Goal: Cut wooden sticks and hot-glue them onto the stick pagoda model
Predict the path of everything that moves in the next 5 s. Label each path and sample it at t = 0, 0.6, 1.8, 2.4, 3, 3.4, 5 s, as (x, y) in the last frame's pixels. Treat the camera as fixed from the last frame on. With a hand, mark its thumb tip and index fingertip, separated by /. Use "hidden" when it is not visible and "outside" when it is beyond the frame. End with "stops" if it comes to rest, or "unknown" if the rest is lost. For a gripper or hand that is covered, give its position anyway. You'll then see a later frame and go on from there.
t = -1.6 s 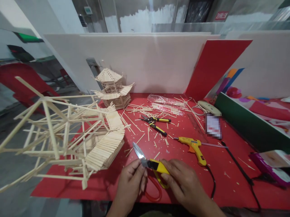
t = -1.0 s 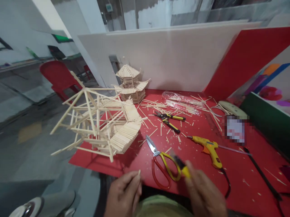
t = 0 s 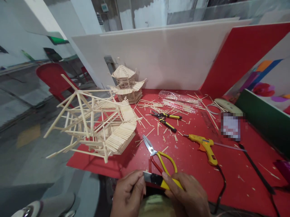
yellow utility knife: (165, 183) (164, 175) (165, 172) (165, 173) (164, 176) (189, 158) (198, 154)
short wooden stick: (143, 173) (142, 163) hidden hidden hidden hidden (135, 175)
left hand: (148, 175)/(144, 193) (144, 164)/(147, 172) (148, 167)/(149, 179) (150, 166)/(148, 183) (148, 170)/(147, 185) unknown
right hand: (168, 189)/(162, 175) (168, 180)/(161, 166) (170, 178)/(163, 165) (169, 180)/(162, 165) (169, 183)/(162, 169) (188, 167)/(187, 153) (194, 162)/(195, 146)

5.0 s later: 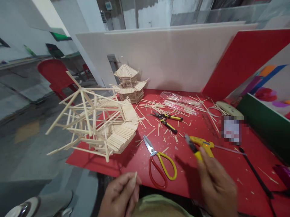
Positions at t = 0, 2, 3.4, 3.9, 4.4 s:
yellow utility knife: (199, 156) (167, 156) stops
short wooden stick: (135, 176) (119, 161) (119, 179) (115, 174) (117, 170)
left hand: (142, 180)/(142, 194) (121, 175)/(121, 189) (122, 177)/(122, 173) (119, 177)/(118, 176) (122, 173)/(123, 171)
right hand: (195, 164)/(196, 148) (127, 163)/(122, 164) (179, 163)/(179, 152) unknown

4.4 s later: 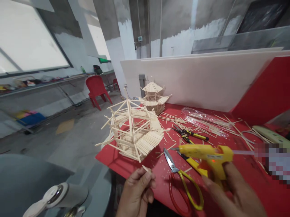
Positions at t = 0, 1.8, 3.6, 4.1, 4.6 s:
yellow hot glue gun: hidden (158, 142) (158, 143) (156, 140) (164, 149)

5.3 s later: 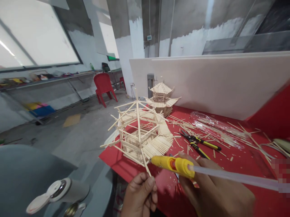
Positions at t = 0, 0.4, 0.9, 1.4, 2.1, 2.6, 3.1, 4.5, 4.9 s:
yellow hot glue gun: (177, 166) (177, 164) (178, 162) (170, 154) (170, 154) (208, 173) (277, 208) stops
short wooden stick: (149, 172) (148, 172) (149, 172) (149, 172) (149, 172) (150, 171) (161, 183) (151, 166) (149, 160)
left hand: (155, 178)/(150, 182) (155, 178)/(150, 182) (156, 178)/(151, 183) (156, 179)/(152, 184) (155, 178)/(151, 182) (159, 179)/(152, 183) (170, 194)/(159, 203) unknown
right hand: (186, 171)/(183, 160) (185, 170)/(188, 170) (187, 170)/(188, 168) (181, 161)/(178, 155) (182, 161)/(179, 155) unknown

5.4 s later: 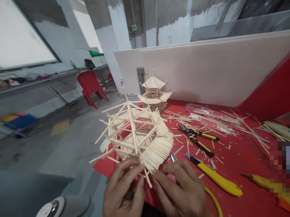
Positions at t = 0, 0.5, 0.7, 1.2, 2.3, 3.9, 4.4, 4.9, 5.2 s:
left hand: (138, 176)/(144, 166) (142, 179)/(150, 169) stops
right hand: (160, 176)/(153, 172) (162, 176)/(154, 170) (161, 175)/(154, 169) (161, 175)/(155, 170) (161, 174)/(156, 169) (164, 180)/(160, 176) (178, 204)/(173, 189) (216, 189)/(212, 177) (226, 182)/(218, 177)

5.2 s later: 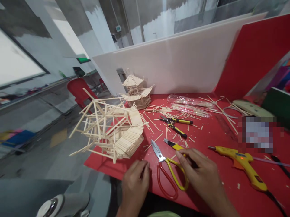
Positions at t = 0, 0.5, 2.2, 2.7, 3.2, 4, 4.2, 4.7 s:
small wooden stick piece: hidden hidden hidden hidden hidden (160, 153) (162, 156) (163, 158)
right hand: (180, 154)/(178, 153) (191, 142)/(190, 137) (160, 183)/(158, 191) (166, 153)/(164, 156) unknown

